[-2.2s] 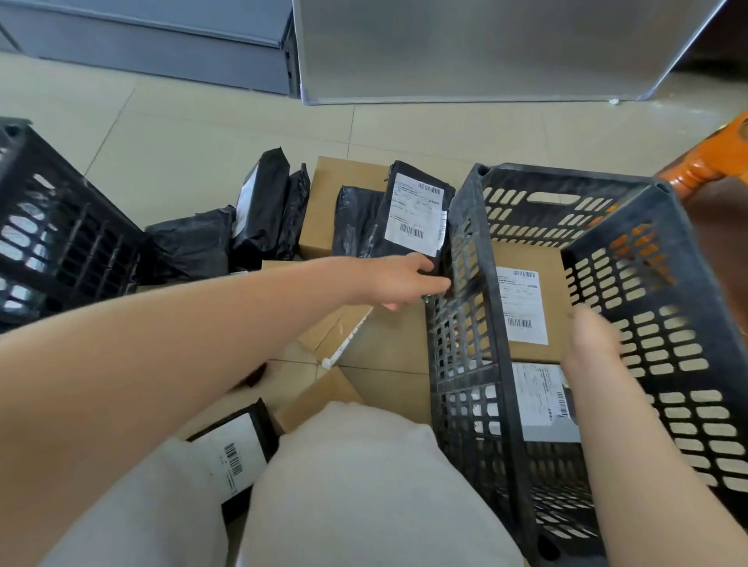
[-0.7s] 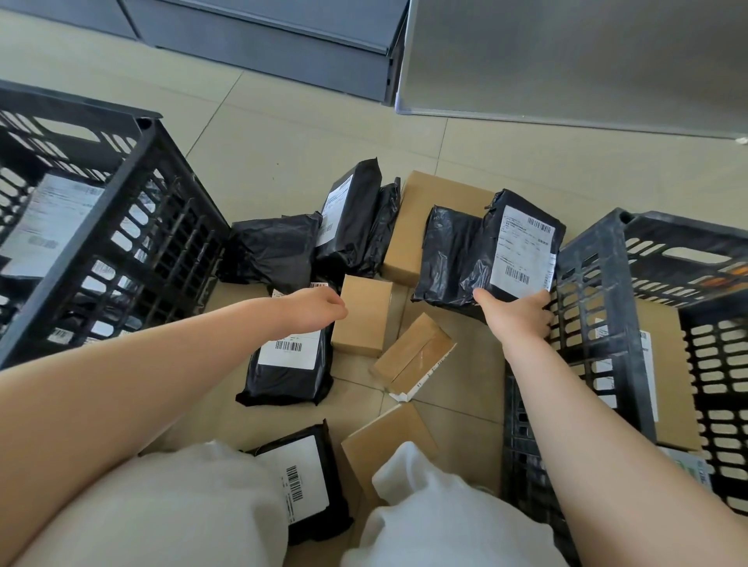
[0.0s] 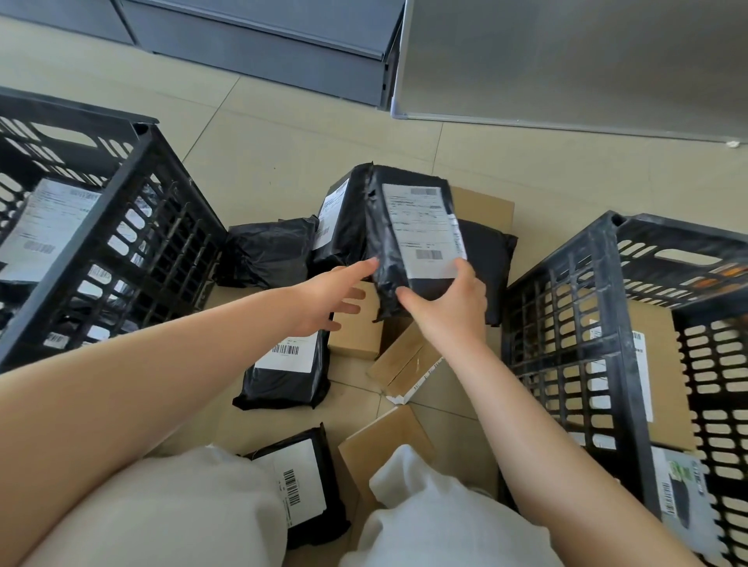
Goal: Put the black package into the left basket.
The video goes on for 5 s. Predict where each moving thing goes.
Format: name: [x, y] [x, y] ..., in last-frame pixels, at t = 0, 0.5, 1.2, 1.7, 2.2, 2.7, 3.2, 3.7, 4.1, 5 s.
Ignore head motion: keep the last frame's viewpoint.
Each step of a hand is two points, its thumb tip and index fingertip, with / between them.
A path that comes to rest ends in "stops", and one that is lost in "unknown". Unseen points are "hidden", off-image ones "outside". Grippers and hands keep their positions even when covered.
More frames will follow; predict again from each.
black package with white label: [413, 237] [356, 244] [201, 164] outside outside outside outside outside outside outside
left hand: [378, 262]/[364, 272] [363, 279]/[358, 271] [178, 172]/[190, 174] outside outside outside outside/[6, 310] outside [52, 361]/[24, 338] [19, 209]/[24, 192]
right hand: [401, 288]/[454, 257] [351, 305]/[397, 266] [295, 245]/[313, 200] [171, 225]/[171, 175] [114, 279]/[62, 231] [123, 288]/[62, 235] [126, 291]/[65, 234] [127, 296]/[63, 233] [127, 299]/[65, 233] [226, 251]/[205, 194]

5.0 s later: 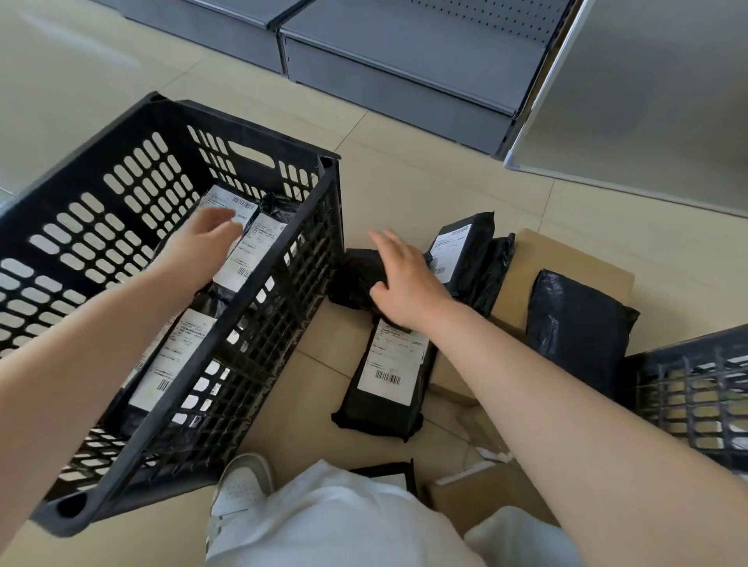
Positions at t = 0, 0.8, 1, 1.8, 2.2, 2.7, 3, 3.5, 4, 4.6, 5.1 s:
black package with white label: [579, 331] [579, 331] [580, 323] [573, 310] [533, 283] [489, 285] [476, 284] [448, 307] [455, 310] [417, 283] [300, 210]
left hand: [240, 223]/[238, 206] [398, 313]/[397, 303] [412, 333]/[413, 329] [424, 356]/[424, 354] [436, 343]/[432, 343] [455, 320]/[455, 318] [449, 313]/[452, 304] [439, 313]/[436, 304] [446, 311]/[455, 311] [409, 287]/[401, 270] [277, 211]/[291, 213]
right hand: [383, 283]/[373, 229] [538, 334]/[574, 313] [552, 339]/[578, 337] [586, 305]/[584, 323] [571, 275]/[553, 274] [533, 295]/[526, 295] [527, 290]/[516, 292] [473, 292]/[477, 277] [481, 282]/[464, 282] [447, 266]/[440, 262] [373, 224]/[361, 238]

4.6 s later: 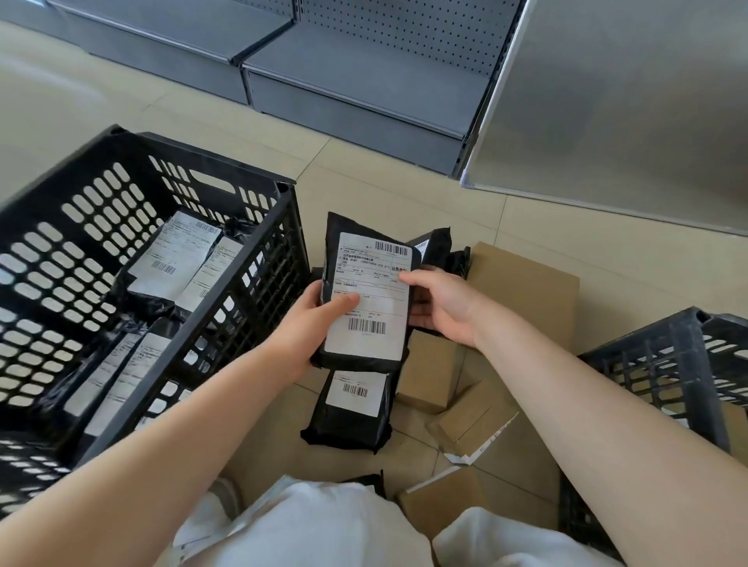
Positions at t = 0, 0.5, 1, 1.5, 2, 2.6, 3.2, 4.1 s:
black package with white label: [367, 295] [247, 231] [129, 264] [69, 324] [88, 353] [90, 375] [101, 370] [90, 376]
left hand: [359, 298]/[353, 284] [228, 233]/[244, 235] [117, 271]/[134, 273] [53, 328]/[59, 309] [82, 358]/[88, 344] [90, 367]/[75, 357] [98, 371]/[51, 381] [118, 303]/[89, 295]
right hand: [396, 278]/[391, 274] [323, 242]/[314, 255] [237, 329]/[214, 266] [241, 316]/[217, 259] [244, 318]/[217, 261] [244, 321]/[216, 260] [245, 325]/[218, 260] [244, 307]/[247, 251]

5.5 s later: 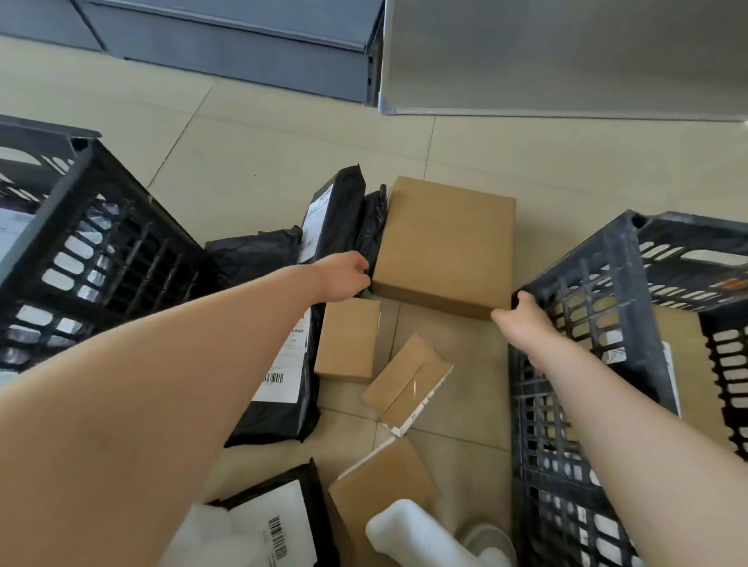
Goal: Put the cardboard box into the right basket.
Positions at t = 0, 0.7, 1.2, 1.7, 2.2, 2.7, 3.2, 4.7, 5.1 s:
large flat cardboard box: [446, 246] [451, 249] [453, 241] [474, 226] [474, 212] [427, 241] [386, 251] [530, 112] [743, 153]
left hand: [364, 278]/[368, 273] [376, 293]/[383, 295] [374, 260]/[378, 250] [371, 193]/[380, 169] [356, 147]/[370, 132] [362, 182]/[331, 125] [422, 208]/[444, 113] [433, 97]/[416, 136] [623, 195]/[557, 189]
right hand: [497, 310]/[523, 289] [485, 325]/[515, 312] [503, 303]/[529, 285] [558, 235]/[576, 206] [567, 245]/[589, 200] [553, 234]/[563, 205] [481, 219]/[576, 134] [660, 177]/[650, 194] outside

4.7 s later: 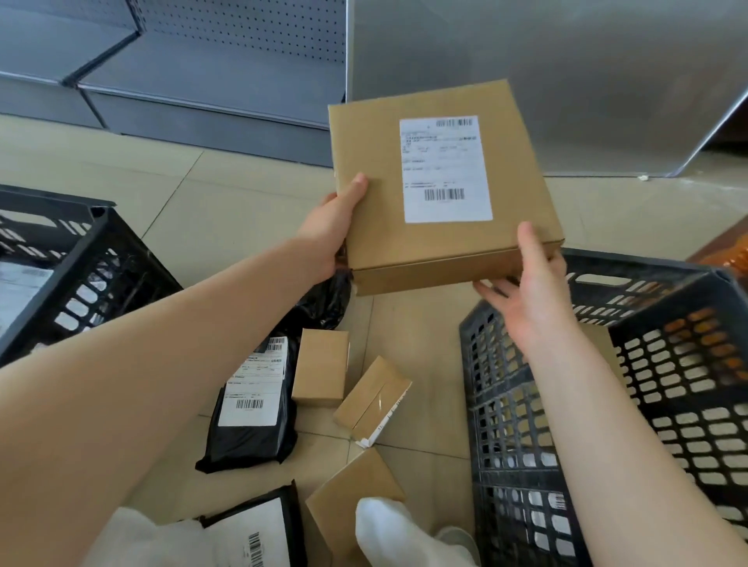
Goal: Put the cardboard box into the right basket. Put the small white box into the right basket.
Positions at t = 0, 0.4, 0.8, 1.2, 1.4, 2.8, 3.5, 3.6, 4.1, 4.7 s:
large flat cardboard box: [442, 181] [570, 206] [696, 290] [671, 356] [639, 376] [590, 365] stops
small box with white label face: [374, 401] [374, 401] [374, 401] [374, 401] [374, 401] [374, 401] [374, 401] [374, 401] [374, 401] [359, 411]
left hand: [369, 175]/[364, 198] [496, 235]/[464, 233] [611, 347]/[570, 304] [562, 370]/[541, 317] [563, 378]/[536, 319] [561, 390]/[533, 325] [480, 334]/[456, 294] [444, 315]/[421, 280] [302, 303]/[297, 277] [248, 364]/[248, 329]
right hand: [520, 223]/[527, 234] [685, 257]/[676, 262] outside outside [743, 436]/[747, 446] [658, 424]/[658, 434] [657, 346]/[707, 350] [634, 307]/[681, 306] [407, 298]/[437, 271] [393, 402]/[351, 369]

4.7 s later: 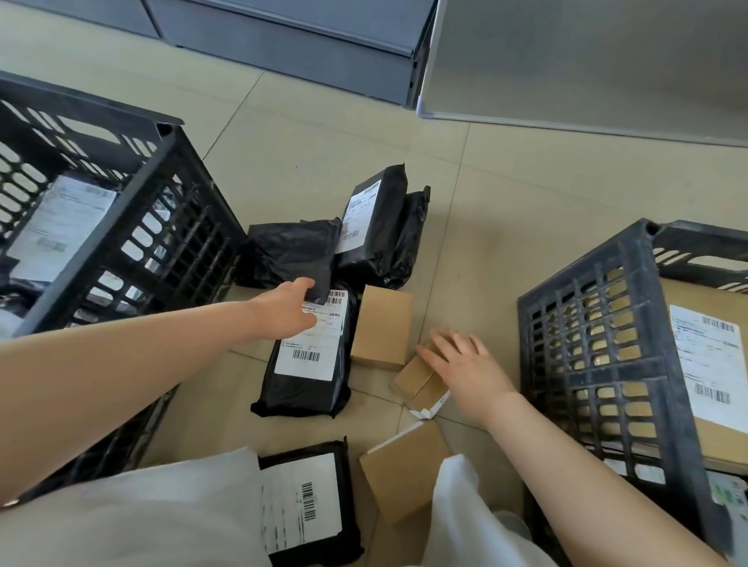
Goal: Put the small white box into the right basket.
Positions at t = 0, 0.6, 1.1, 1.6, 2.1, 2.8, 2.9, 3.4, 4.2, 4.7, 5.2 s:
small box with white label face: [424, 382] [460, 344] [460, 307] [429, 300] [407, 346] [511, 309] [546, 305] outside outside [716, 538] [693, 532]
left hand: [312, 317]/[311, 279] [327, 328]/[339, 296] [412, 322]/[393, 308] [398, 302]/[384, 273] [395, 310]/[401, 290] [432, 237]/[442, 258] [458, 239]/[461, 249] [636, 350]/[633, 329] [673, 432]/[672, 364] [625, 429]/[676, 373] [608, 412]/[688, 373]
right hand: [460, 378]/[417, 336] [472, 372]/[491, 322] [477, 318]/[458, 321] [441, 323]/[430, 319] [432, 343]/[430, 327] [540, 323]/[511, 318] [575, 321]/[542, 314] outside outside [728, 549]/[699, 519] [698, 540]/[672, 522]

